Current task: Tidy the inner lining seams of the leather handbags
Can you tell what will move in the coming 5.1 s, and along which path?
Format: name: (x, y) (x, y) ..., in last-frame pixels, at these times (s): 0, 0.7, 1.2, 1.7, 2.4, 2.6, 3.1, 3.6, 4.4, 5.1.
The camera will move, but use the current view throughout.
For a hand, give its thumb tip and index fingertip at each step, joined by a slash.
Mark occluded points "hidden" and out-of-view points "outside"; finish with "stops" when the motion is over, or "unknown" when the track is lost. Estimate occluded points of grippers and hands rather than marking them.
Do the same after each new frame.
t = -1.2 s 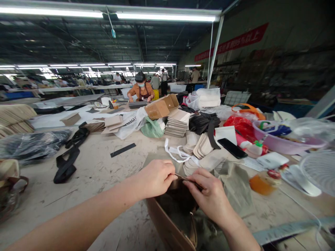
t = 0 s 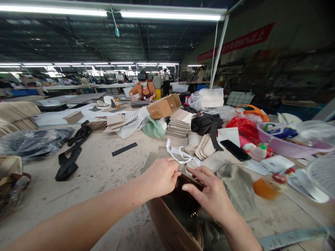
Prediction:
brown leather handbag: (180, 216) (178, 213) (180, 210) (181, 209) (183, 206) (187, 208) (189, 211) (188, 208) (188, 206) (188, 200)
left hand: (178, 172)/(174, 177) (177, 176)/(172, 178) (173, 170)/(169, 174) (174, 167)/(170, 172) (174, 183)/(175, 156) (162, 180)/(175, 152) (177, 180)/(184, 167) (174, 170)/(176, 167) (175, 165)/(171, 170) (180, 167)/(179, 158)
right hand: (186, 184)/(186, 171) (185, 176)/(182, 177) (191, 177)/(188, 181) (188, 181)/(188, 177) (188, 173)/(192, 179) (192, 176)/(196, 183) (197, 179)/(200, 185) (196, 176)/(199, 182) (197, 173)/(200, 180) (198, 172)/(198, 177)

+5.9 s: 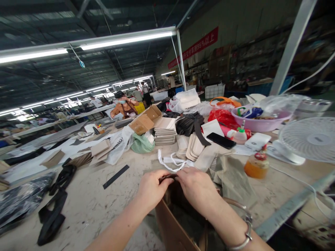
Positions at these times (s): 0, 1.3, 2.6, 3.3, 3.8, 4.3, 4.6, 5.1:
brown leather handbag: (184, 216) (193, 247) (195, 231) (198, 229) (196, 230) (195, 231) (196, 235) (194, 234)
left hand: (171, 181)/(173, 175) (160, 238)/(169, 194) (171, 196)/(173, 195) (172, 188)/(169, 200) (173, 197)/(174, 185) (165, 191)/(162, 203) (167, 191)/(164, 204) (164, 192)/(163, 201)
right hand: (180, 178)/(176, 177) (188, 189)/(184, 189) (186, 185)/(179, 187) (186, 184)/(180, 185) (182, 184)/(180, 188) (181, 182)/(183, 190) (176, 191)/(177, 191) (174, 187)/(179, 194)

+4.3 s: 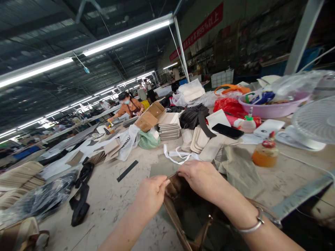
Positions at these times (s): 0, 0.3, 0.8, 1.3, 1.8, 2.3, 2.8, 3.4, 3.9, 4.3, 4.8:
brown leather handbag: (196, 215) (196, 218) (195, 217) (197, 217) (192, 218) (195, 221) (207, 214) (197, 219) (203, 221) (195, 220) (195, 219)
left hand: (168, 181)/(166, 191) (169, 181)/(168, 192) (167, 182)/(167, 190) (167, 185)/(167, 182) (162, 184)/(158, 197) (163, 185)/(159, 197) (169, 175)/(172, 170) (160, 179)/(159, 193) (189, 181)/(191, 172) (182, 176)/(183, 178) (181, 174)/(180, 179)
right hand: (182, 173)/(185, 179) (177, 180)/(178, 181) (176, 177)/(180, 183) (180, 175)/(183, 180) (179, 176)/(182, 181) (182, 175)/(180, 178) (211, 168)/(210, 166) (209, 186)/(218, 193) (221, 207)/(210, 185) (213, 189)/(214, 195) (217, 200)/(215, 187)

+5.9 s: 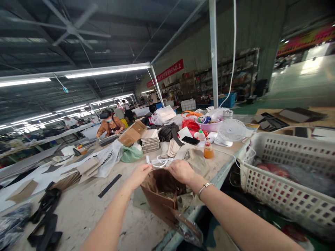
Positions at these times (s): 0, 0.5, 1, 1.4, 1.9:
brown leather handbag: (163, 194) (164, 199) (163, 199) (165, 204) (163, 206)
left hand: (154, 168)/(155, 166) (143, 182)/(142, 191) (143, 185)/(143, 182) (144, 197)/(149, 183) (143, 197)/(148, 194)
right hand: (167, 169)/(172, 172) (164, 172)/(168, 174) (159, 174)/(160, 174) (156, 180)/(158, 178) (146, 183)/(143, 187)

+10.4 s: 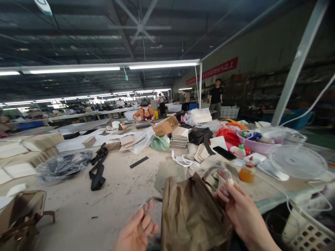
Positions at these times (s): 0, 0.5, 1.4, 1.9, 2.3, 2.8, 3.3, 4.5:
brown leather handbag: (193, 216) (182, 215) (186, 206) (173, 187) (168, 189) (171, 190) stops
left hand: (140, 210)/(144, 205) (122, 185)/(130, 175) (136, 168)/(142, 166) (144, 200)/(145, 197) (158, 191)/(152, 179) (161, 191)/(162, 185) (160, 186)/(158, 192) (160, 183)/(158, 192)
right hand: (227, 178)/(220, 173) (231, 187)/(225, 187) (228, 173)/(225, 176) (198, 242)/(197, 240) unknown

